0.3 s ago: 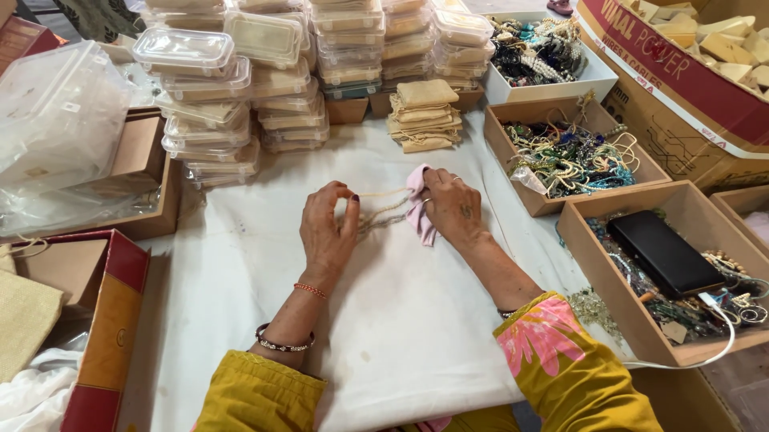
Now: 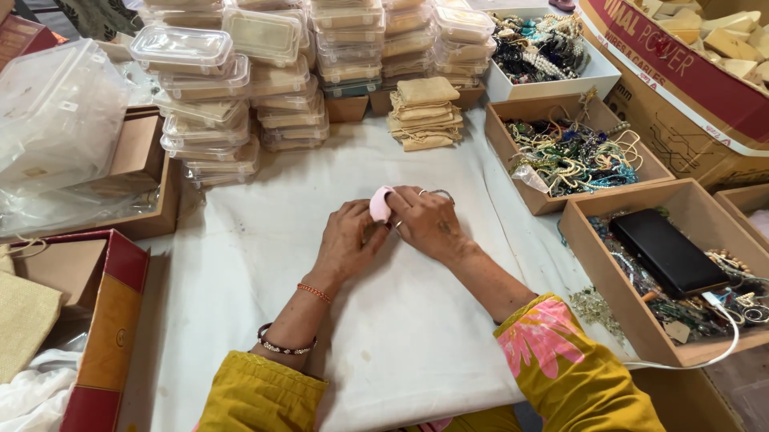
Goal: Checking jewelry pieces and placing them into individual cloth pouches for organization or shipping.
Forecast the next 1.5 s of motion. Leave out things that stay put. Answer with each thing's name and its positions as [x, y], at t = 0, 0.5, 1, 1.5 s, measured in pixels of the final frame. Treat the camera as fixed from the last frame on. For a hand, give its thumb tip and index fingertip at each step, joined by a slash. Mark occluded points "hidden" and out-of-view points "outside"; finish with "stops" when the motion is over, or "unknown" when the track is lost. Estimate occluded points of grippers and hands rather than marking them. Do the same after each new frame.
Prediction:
small pink cloth: [382, 204] [417, 203] [396, 207] [409, 201]
pale beaded necklace: [392, 217] [379, 208] [384, 216] [384, 216]
left hand: [384, 231]/[382, 212] [363, 204]/[359, 201] [380, 221]/[379, 214] [367, 210]/[365, 195]
right hand: [390, 215]/[391, 195] [426, 192]/[427, 182] [407, 204]/[406, 191] [417, 193]/[420, 184]

